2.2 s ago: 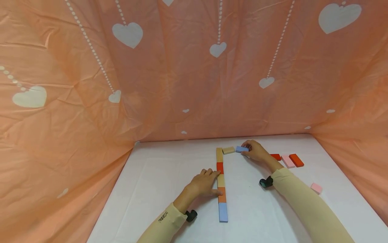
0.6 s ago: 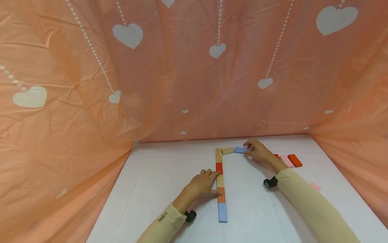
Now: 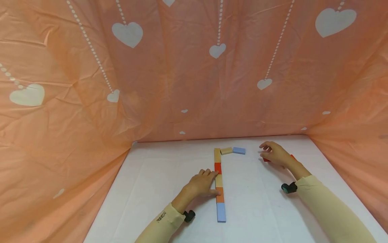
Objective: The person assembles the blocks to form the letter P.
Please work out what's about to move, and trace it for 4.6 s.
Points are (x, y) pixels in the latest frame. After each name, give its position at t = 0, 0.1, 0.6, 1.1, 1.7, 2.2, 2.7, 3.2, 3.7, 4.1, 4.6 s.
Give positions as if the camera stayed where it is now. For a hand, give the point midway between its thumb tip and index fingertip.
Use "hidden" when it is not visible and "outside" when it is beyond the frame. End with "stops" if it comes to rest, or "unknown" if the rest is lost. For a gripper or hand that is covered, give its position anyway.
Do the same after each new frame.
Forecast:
red rectangular block: (267, 159) (267, 159) (270, 157) (271, 160) (268, 163) (263, 163) (254, 160) (250, 158) stops
right hand: (258, 152) (259, 153) (264, 157) (266, 160) (266, 165) (261, 165) (252, 161) (248, 160) stops

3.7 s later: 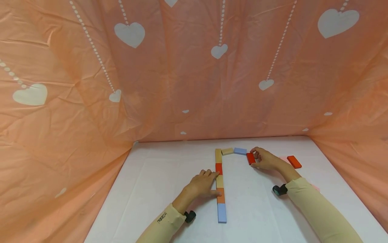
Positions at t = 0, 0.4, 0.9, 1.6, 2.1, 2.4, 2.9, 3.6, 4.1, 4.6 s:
right hand: (249, 161) (249, 160) (250, 159) (264, 161) (277, 162) (282, 164) (283, 164) (285, 164) (284, 165) (279, 165)

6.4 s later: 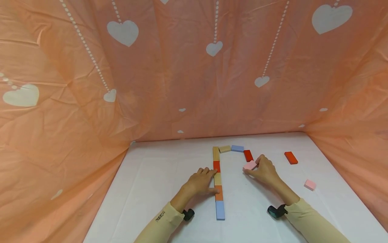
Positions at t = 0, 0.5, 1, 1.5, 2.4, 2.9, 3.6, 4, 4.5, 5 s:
right hand: (248, 168) (246, 169) (246, 168) (245, 168) (245, 167) (246, 167) (247, 166) (256, 161) (279, 154) (289, 157)

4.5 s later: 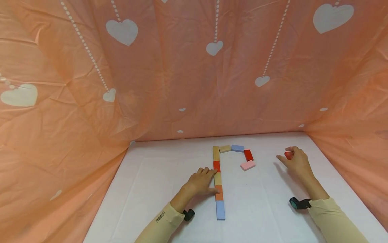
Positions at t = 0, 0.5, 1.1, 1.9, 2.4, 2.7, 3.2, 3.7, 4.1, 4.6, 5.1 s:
orange-red rectangular block: (289, 155) (289, 155) (290, 156) (265, 154) (245, 159) (238, 164) (235, 167) stops
right hand: (279, 154) (289, 156) (290, 159) (262, 155) (242, 160) (235, 166) (232, 170) stops

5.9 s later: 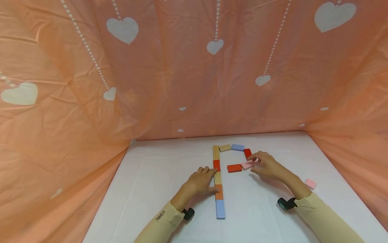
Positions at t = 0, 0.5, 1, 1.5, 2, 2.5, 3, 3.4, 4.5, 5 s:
small pink square block: (310, 184) (311, 184) (311, 184) (311, 184) (310, 183) (294, 175) (269, 169) (255, 167) (243, 167) (236, 168)
right hand: (248, 166) (270, 168) (290, 173) (302, 180) (307, 183) (290, 177) (266, 171) (252, 169) (240, 169) (233, 170)

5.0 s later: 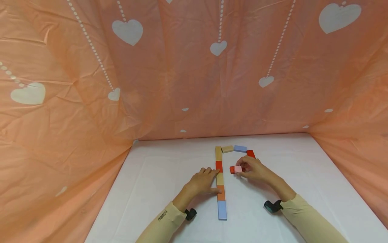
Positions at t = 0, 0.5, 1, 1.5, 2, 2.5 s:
small pink square block: (238, 169) (231, 169) (226, 168) stops
right hand: (235, 171) (228, 171) (224, 171) stops

